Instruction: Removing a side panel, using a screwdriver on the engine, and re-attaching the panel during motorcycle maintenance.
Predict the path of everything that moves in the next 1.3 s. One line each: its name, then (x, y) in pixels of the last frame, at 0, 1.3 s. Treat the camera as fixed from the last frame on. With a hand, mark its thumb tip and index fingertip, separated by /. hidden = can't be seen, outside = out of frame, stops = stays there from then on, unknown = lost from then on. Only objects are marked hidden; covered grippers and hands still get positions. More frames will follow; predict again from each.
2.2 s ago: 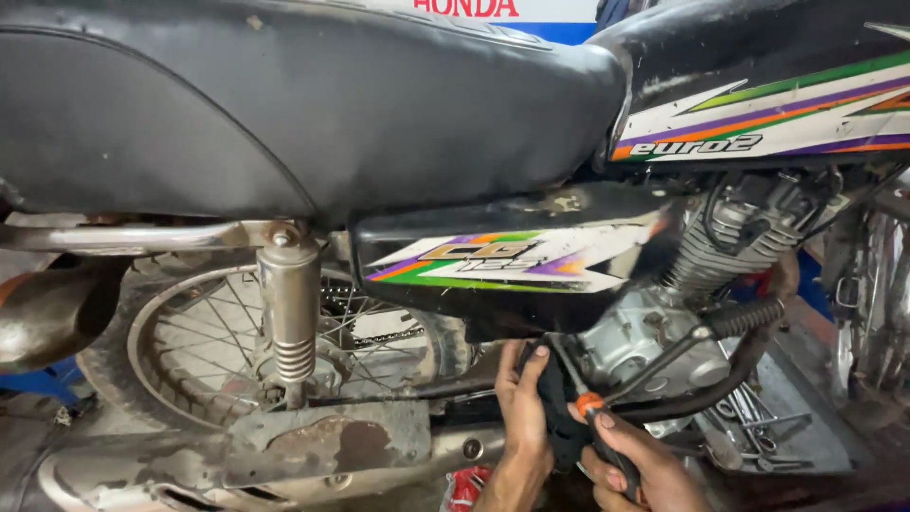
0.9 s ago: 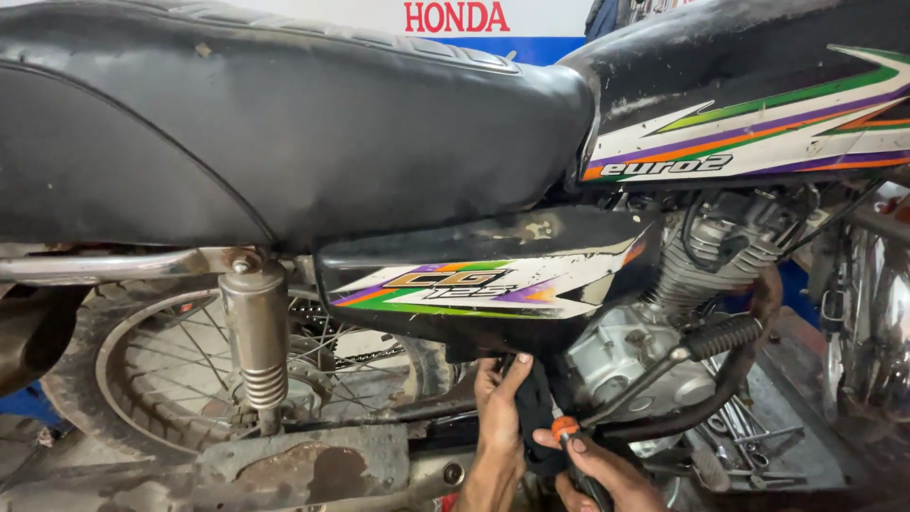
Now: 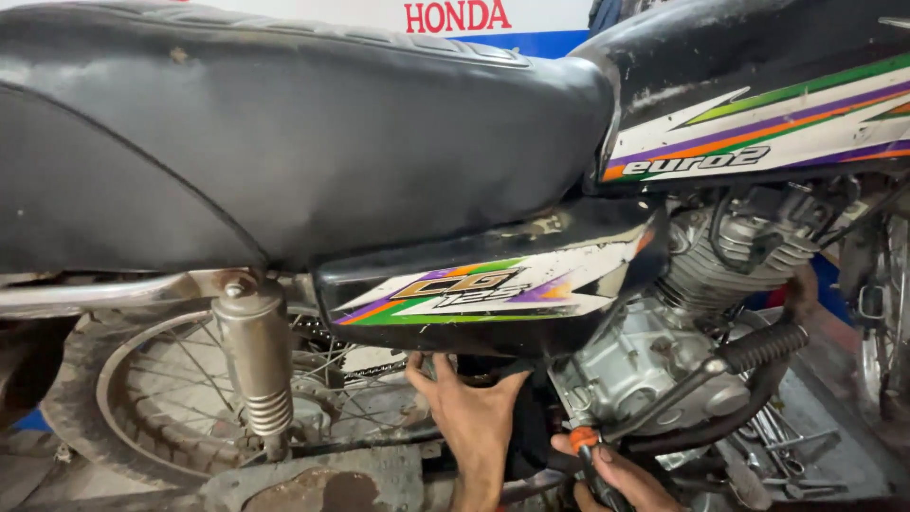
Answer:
orange and black screwdriver: (584, 441) (708, 261)
left hand: (530, 366)/(450, 339) (552, 353)/(549, 249)
right hand: (600, 449)/(562, 436) (674, 223)/(671, 255)

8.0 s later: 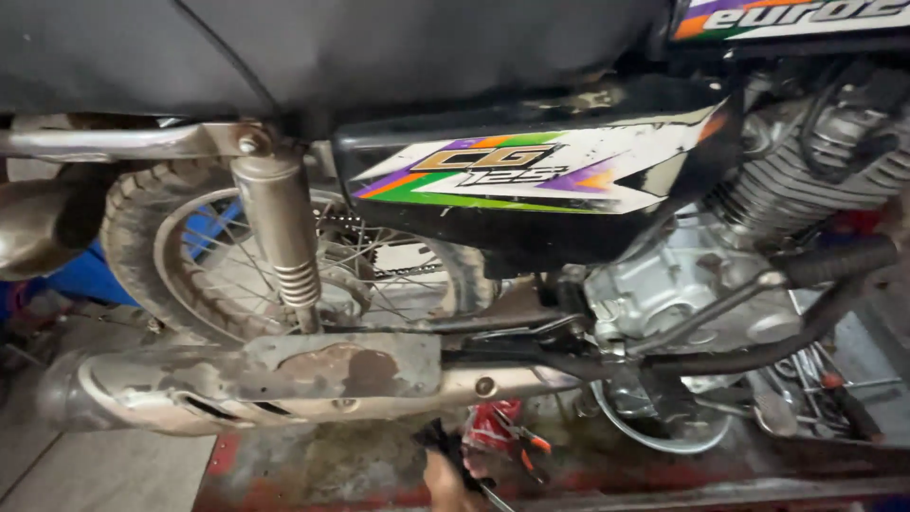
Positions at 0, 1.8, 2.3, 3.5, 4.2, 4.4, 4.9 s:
orange and black screwdriver: (495, 499) (848, 502) hidden hidden hidden hidden hidden
black cloth: (441, 444) outside (826, 392) hidden hidden hidden hidden
left hand: (456, 438)/(461, 437) (814, 511)/outside (820, 380)/(811, 410) outside outside outside outside
right hand: (559, 495)/(545, 482) (843, 490)/(840, 482) outside outside outside outside outside

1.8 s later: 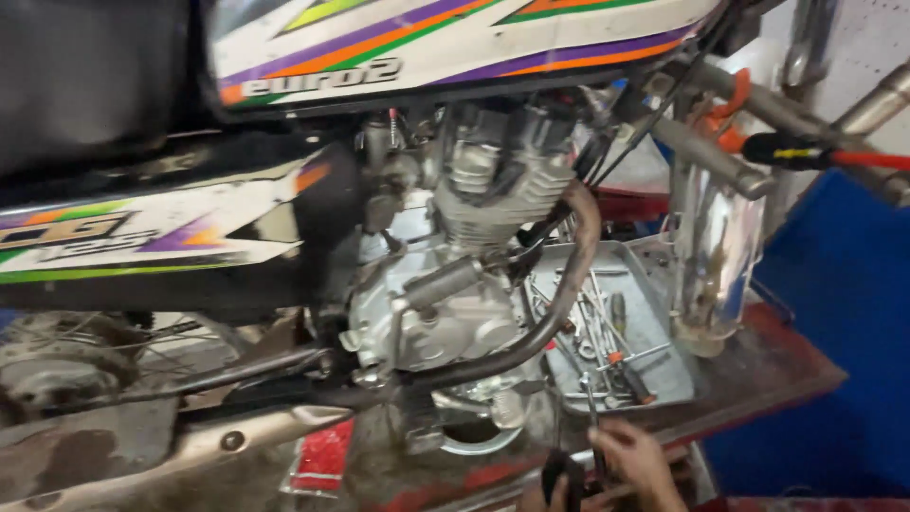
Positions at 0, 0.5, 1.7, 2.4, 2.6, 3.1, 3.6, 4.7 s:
black cloth: (562, 476) (583, 354) hidden hidden hidden hidden hidden hidden
steel ring wrench: hidden hidden (461, 178) (460, 165) (469, 143) (610, 197) (575, 222) (559, 217)
left hand: (572, 459)/(570, 464) (574, 346)/(577, 372) (503, 190)/(483, 227) (491, 171)/(470, 199) (481, 167)/(465, 200) (562, 220)/(528, 146) (526, 228)/(499, 237) (582, 333)/(592, 339)
right hand: (592, 435)/(595, 428) (650, 347)/(634, 358) (515, 141)/(508, 168) (526, 110)/(520, 140) (536, 173)/(523, 225) (594, 249)/(570, 286) (570, 241)/(559, 285) (571, 224)/(565, 255)

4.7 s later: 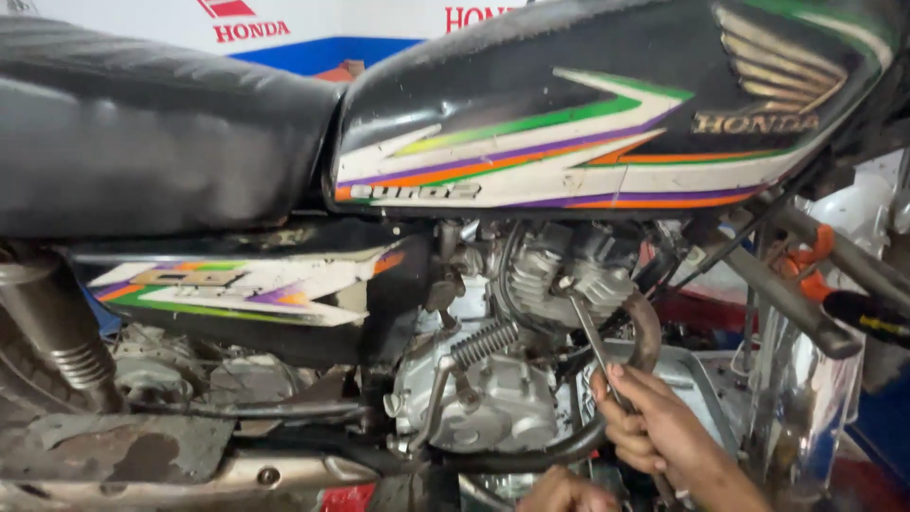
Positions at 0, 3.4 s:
left hand: (600, 488)/(613, 495) (598, 437)/(602, 407)
right hand: (609, 359)/(598, 391) (617, 381)/(597, 342)

